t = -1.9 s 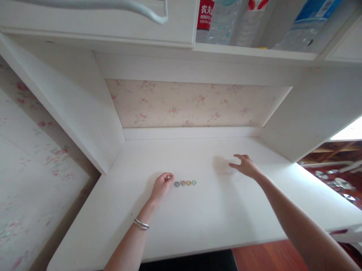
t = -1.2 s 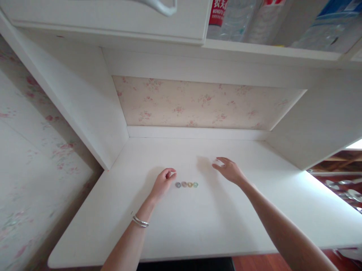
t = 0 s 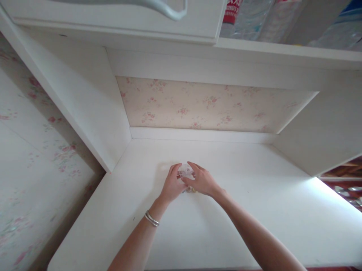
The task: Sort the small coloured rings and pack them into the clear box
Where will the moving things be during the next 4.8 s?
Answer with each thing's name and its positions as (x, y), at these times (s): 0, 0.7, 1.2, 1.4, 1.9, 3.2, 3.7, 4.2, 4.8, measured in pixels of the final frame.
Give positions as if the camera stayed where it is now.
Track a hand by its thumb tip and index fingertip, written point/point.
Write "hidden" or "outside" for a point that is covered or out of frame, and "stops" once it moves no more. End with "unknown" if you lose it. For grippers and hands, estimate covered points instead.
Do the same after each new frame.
clear square lid: (186, 169) (188, 170) (212, 168) (220, 173) (222, 177) stops
left hand: (188, 184)/(183, 165) (191, 184)/(183, 165) (186, 177)/(177, 160) (189, 179)/(181, 163) (191, 183)/(185, 165) (184, 191)/(187, 189) (184, 185)/(185, 186) (189, 173)/(189, 173) (177, 184)/(178, 185)
right hand: (185, 179)/(187, 162) (192, 174)/(190, 163) (219, 164)/(211, 162) (225, 169)/(221, 168) (231, 176)/(228, 178) (199, 200)/(194, 201) (199, 200)/(193, 202) (200, 201)/(194, 203) (187, 192)/(183, 191)

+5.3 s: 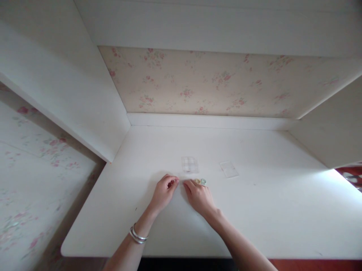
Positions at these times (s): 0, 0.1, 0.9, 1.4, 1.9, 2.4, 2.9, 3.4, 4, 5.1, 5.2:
left hand: (178, 180)/(180, 181) (178, 181)/(180, 181) (181, 186)/(184, 184) (183, 188)/(187, 184) (185, 188)/(186, 185) (186, 183)/(188, 182) (191, 172)/(194, 170) (178, 178)/(180, 177) (178, 181)/(181, 181) (184, 186)/(186, 186) (183, 185)/(186, 185)
right hand: (187, 185)/(184, 186) (188, 184)/(185, 184) (196, 176)/(192, 175) (191, 175)/(188, 170) (204, 180)/(199, 179) (209, 190)/(203, 189) (210, 190)/(203, 189) (190, 192)/(186, 188) (188, 183)/(185, 183) (201, 191)/(197, 191) (202, 192)/(197, 191)

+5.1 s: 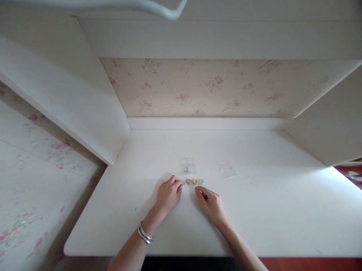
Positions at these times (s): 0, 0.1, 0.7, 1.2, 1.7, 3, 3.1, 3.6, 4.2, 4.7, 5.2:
left hand: (182, 186)/(184, 186) (181, 185)/(184, 185) (188, 169)/(190, 168) (174, 174)/(175, 173) (173, 178)/(176, 178) (187, 186)/(190, 183) (189, 185)/(191, 183) (191, 179)/(193, 178) (186, 173)/(188, 172) (180, 179)/(183, 179) (180, 182)/(184, 182)
right hand: (198, 190)/(195, 190) (199, 191)/(195, 191) (201, 191)/(196, 191) (188, 192)/(185, 187) (181, 186)/(182, 190) (203, 183)/(200, 182) (204, 183)/(201, 183) (205, 184)/(201, 183) (197, 188)/(193, 183) (192, 184)/(189, 185) (196, 170)/(193, 170)

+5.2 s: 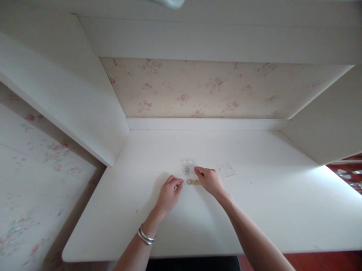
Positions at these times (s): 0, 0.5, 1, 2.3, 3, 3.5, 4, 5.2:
small pink ring: (189, 181) (189, 181) (189, 181) (189, 181) (189, 181) (192, 187) (196, 170) hidden
left hand: (182, 183)/(185, 183) (190, 185)/(193, 184) (191, 183)/(193, 184) (191, 188)/(194, 188) (191, 179)/(192, 181) (196, 170)/(197, 171) (192, 186)/(195, 187) (196, 180)/(197, 181)
right hand: (198, 171)/(194, 170) (206, 177)/(202, 177) (205, 186)/(200, 186) (202, 173)/(197, 172) (203, 187)/(198, 187) (195, 192)/(194, 195) (200, 172)/(197, 172) (208, 187)/(203, 186)

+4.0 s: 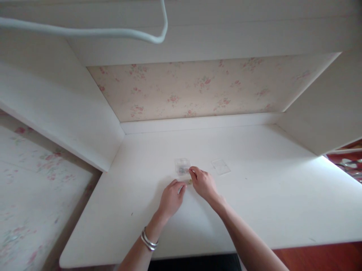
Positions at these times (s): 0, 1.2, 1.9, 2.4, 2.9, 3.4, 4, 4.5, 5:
left hand: (184, 186)/(187, 187) (187, 179)/(189, 180) (179, 162)/(181, 162) (187, 186)/(191, 185) (189, 187)/(191, 189) (190, 185)/(191, 188) (187, 188)/(187, 188) (186, 184)/(186, 186) (177, 161)/(178, 162)
right hand: (191, 172)/(189, 172) (200, 186)/(196, 185) (193, 185)/(190, 185) (187, 167)/(184, 169) (192, 164)/(190, 166) (199, 188)/(194, 187) (195, 191)/(191, 192) stops

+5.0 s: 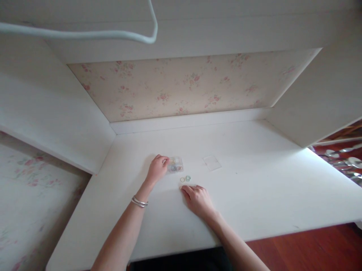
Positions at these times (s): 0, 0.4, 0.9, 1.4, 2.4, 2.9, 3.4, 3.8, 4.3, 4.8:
small green ring: (188, 178) (188, 178) (188, 178) (188, 178) (188, 178) (188, 178) (188, 179) (188, 179) (178, 162) hidden
left hand: (168, 160)/(169, 161) (166, 180)/(168, 181) (180, 187)/(182, 183) (178, 180)/(179, 181) (173, 178)/(176, 179) (172, 181)/(176, 182) (185, 184)/(187, 181) (188, 181)/(190, 182) (178, 162)/(179, 162) (170, 163)/(170, 160)
right hand: (185, 191)/(182, 192) (179, 169)/(177, 170) (182, 160)/(180, 161) (190, 182)/(186, 180) (190, 178)/(186, 178) (178, 160)/(176, 163) (195, 170)/(192, 170) (197, 171)/(193, 171) (191, 181)/(188, 183) (190, 176)/(188, 179)

